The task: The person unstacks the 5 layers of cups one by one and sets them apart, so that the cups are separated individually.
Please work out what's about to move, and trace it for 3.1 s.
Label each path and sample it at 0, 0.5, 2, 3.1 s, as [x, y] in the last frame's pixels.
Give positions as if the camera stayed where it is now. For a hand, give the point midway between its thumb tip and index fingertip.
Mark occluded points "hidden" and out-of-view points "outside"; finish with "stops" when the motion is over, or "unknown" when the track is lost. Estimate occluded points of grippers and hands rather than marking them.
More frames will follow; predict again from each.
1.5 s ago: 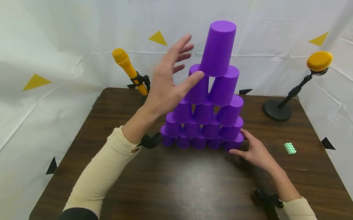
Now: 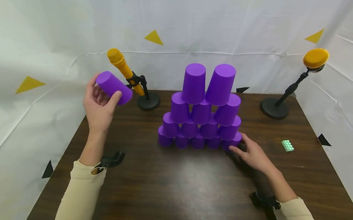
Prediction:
purple plastic cup: [114, 87] [93, 115] hidden [97, 116]
left hand: [116, 85] [95, 111] [109, 85] [198, 83]

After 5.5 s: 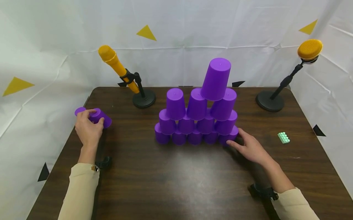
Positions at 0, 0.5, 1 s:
left hand: [104, 114] [111, 97] [193, 80]

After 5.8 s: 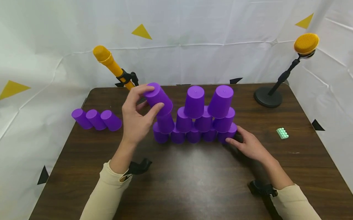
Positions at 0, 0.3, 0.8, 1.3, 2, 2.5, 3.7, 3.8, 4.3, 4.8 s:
purple plastic cup: [159, 100] [128, 102] [124, 118] stops
purple plastic cup: [194, 102] [194, 102] [194, 102] [194, 102] [194, 102] [194, 102] [169, 106] [151, 109] [80, 131] [75, 131]
left hand: [159, 97] [131, 100] [129, 115] [131, 116] [128, 115] [158, 100] [172, 106] [154, 108] [83, 125] [79, 127]

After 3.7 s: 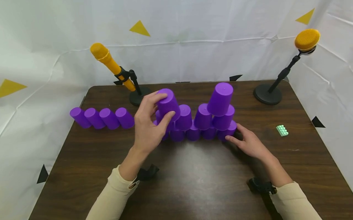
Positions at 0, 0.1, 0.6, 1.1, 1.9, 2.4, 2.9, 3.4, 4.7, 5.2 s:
purple plastic cup: [168, 105] [150, 108] [78, 130] [73, 130] [69, 130] stops
purple plastic cup: [220, 99] [220, 99] [220, 99] [220, 99] [220, 99] [220, 99] [220, 99] [222, 98] [86, 130] [88, 130]
left hand: [172, 104] [153, 107] [82, 124] [78, 125] [72, 124] [130, 103] [210, 98] [227, 97] [90, 125] [92, 127]

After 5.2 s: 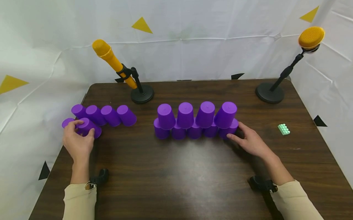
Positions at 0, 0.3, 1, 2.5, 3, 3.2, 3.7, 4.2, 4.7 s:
purple plastic cup: [166, 117] [166, 117] [166, 117] [140, 118] [107, 126] [105, 128] [106, 128] [106, 128] [102, 126]
left hand: [93, 125] [94, 125] [90, 120] [144, 118] [111, 124] [110, 125] [110, 125] [107, 125] [131, 115]

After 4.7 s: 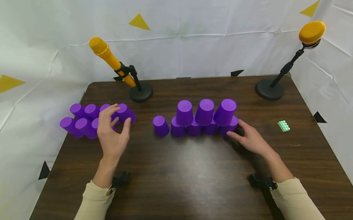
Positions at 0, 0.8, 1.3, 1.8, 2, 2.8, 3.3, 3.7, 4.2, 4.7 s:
purple plastic cup: [185, 114] [185, 113] [178, 115] [129, 122] [120, 126] stops
left hand: [129, 114] [189, 112] [180, 114] [132, 121] [125, 125] [124, 125] [122, 125] [131, 117] [199, 116] [209, 111]

